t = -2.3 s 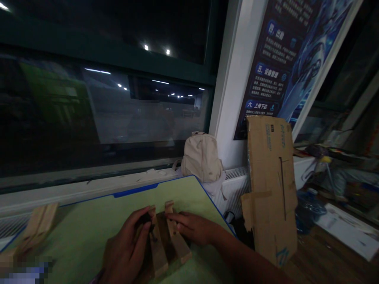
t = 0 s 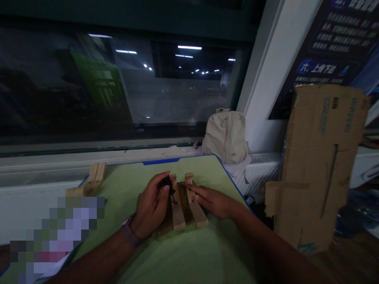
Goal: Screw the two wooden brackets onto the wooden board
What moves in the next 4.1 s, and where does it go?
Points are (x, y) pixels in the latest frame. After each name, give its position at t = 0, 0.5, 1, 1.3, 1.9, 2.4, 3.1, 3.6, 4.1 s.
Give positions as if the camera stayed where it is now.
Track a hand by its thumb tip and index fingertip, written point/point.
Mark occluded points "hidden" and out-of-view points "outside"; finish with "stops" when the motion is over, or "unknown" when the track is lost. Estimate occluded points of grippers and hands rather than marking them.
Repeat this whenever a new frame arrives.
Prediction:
small black-handled screwdriver: hidden (167, 184) (169, 182) (169, 180) (163, 198) (156, 208) (159, 212) (162, 209) (166, 207)
right hand: (194, 198)/(185, 185) (193, 197)/(184, 185) (196, 193)/(185, 184) (195, 190)/(187, 182) (193, 213)/(183, 198) (192, 219)/(180, 205) stops

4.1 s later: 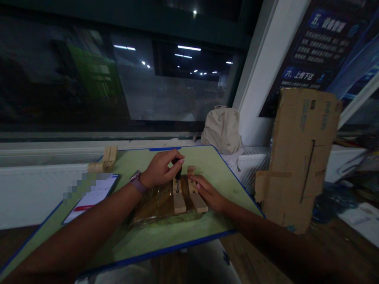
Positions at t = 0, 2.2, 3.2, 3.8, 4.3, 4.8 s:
left hand: (181, 162)/(183, 162) (177, 173)/(180, 163) (176, 174)/(175, 162) (177, 176)/(181, 163) (176, 174)/(180, 162) (178, 178)/(179, 165)
right hand: (197, 185)/(187, 178) (192, 175)/(191, 178) stops

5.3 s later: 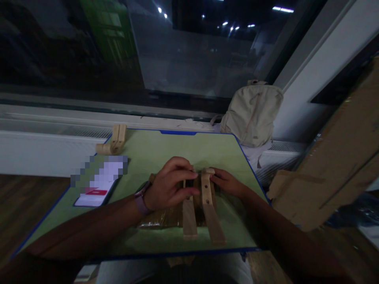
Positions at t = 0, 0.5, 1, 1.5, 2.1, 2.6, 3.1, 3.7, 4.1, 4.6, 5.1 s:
small black-handled screwdriver: (189, 183) (190, 183) (192, 181) (190, 181) (190, 175) (191, 187) (194, 184) (192, 181) (194, 187) (191, 184) (192, 191)
left hand: (197, 189)/(197, 175) (198, 190)/(201, 175) (198, 186)/(206, 171) (199, 188)/(201, 176) (198, 183)/(204, 172) (201, 198)/(206, 189) (202, 192)/(207, 181) (196, 189)/(200, 175) (192, 194)/(201, 183) (191, 192)/(200, 179) (197, 195)/(207, 183)

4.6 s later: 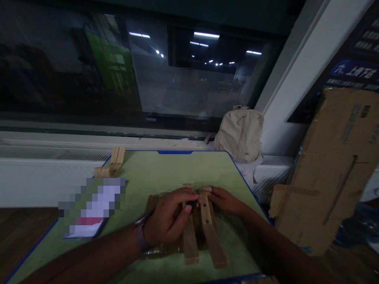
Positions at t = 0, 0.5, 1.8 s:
left hand: (191, 212)/(199, 198) (198, 215)/(206, 201) (196, 211)/(202, 200)

